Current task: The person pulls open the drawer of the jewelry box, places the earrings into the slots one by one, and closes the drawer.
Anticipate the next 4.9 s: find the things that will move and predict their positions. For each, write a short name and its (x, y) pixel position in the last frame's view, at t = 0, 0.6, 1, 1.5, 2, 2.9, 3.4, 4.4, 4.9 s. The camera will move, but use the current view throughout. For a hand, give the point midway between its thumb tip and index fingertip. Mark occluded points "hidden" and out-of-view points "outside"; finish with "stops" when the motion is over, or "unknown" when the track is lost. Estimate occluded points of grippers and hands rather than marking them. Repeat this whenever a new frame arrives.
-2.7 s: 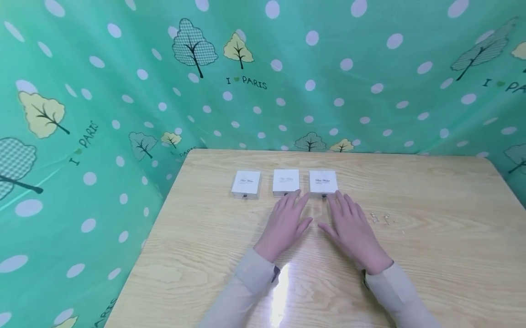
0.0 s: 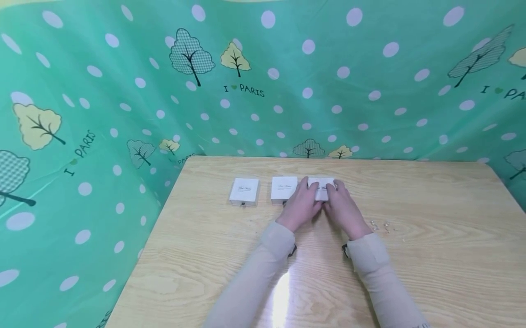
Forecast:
white jewelry box with sliding drawer: (321, 189) (322, 190) (321, 190) (322, 196) (323, 200) (322, 202) (319, 209) (311, 222) (308, 224)
left hand: (318, 193) (316, 194) (316, 195) (317, 201) (318, 206) (323, 206) (322, 214) (310, 226) (307, 228)
right hand: (326, 193) (326, 192) (326, 194) (328, 200) (331, 206) (329, 209) (327, 218) (319, 228) (317, 226)

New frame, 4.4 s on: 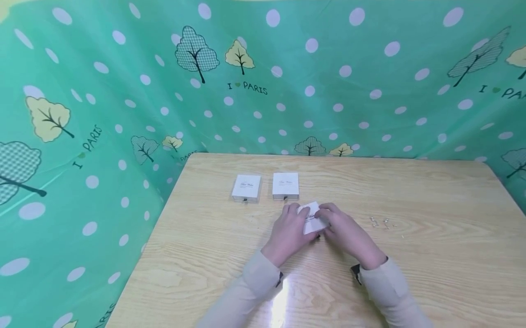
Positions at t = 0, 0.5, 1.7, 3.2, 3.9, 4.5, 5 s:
left hand: (312, 222) (308, 224) (302, 229) stops

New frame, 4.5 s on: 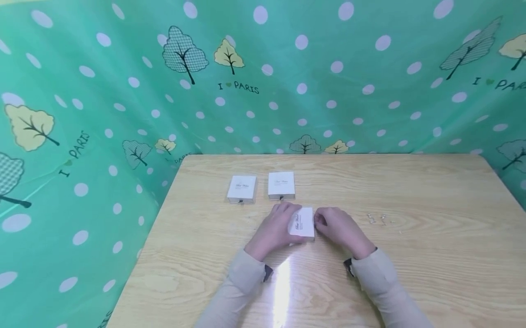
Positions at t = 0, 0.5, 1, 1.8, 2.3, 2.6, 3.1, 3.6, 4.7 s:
white jewelry box with sliding drawer: (301, 223) (303, 223) (304, 224) (308, 223) (311, 223) stops
right hand: (314, 226) (317, 226) (320, 226) (329, 225) (337, 226) (339, 227) (339, 225) (346, 220) (365, 215)

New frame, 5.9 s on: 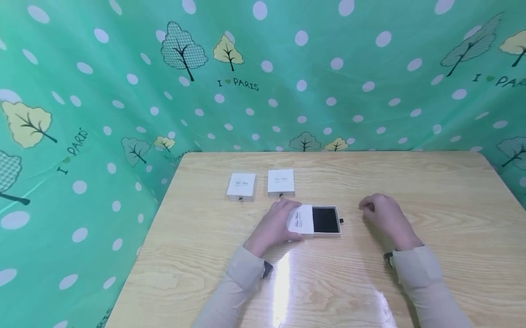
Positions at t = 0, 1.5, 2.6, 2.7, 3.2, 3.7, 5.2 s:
small pearl earring: (365, 210) (349, 211) (331, 215) (330, 216) (328, 219) (328, 219) hidden
left hand: (300, 222) (300, 223) (300, 223) (300, 223) (304, 222) (315, 221) (315, 221)
right hand: (362, 209) (348, 212) (330, 218) (328, 220) stops

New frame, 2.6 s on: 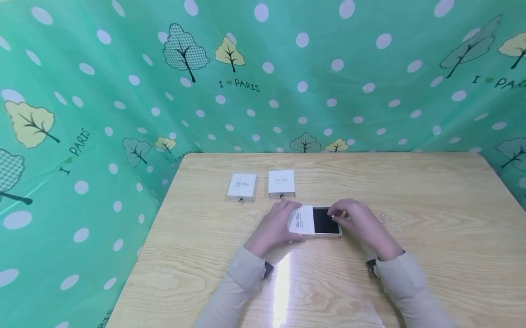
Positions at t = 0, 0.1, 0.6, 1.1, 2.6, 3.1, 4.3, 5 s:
left hand: (301, 223) (301, 223) (305, 222) (316, 221) stops
right hand: (330, 219) (329, 220) (325, 222) (325, 222) (327, 222) (325, 219) (326, 215) (348, 217)

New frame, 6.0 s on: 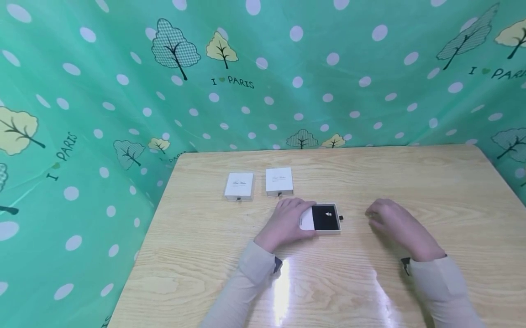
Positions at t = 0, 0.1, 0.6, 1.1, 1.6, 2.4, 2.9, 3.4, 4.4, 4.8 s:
small pearl earring: hidden hidden (368, 217) (365, 215) (364, 216) (359, 213) (351, 213) (341, 212) (319, 214) hidden
right hand: (368, 220) (368, 221) (367, 220) (365, 216) (363, 218) (357, 215) (350, 214) (339, 213) (317, 216) (314, 216)

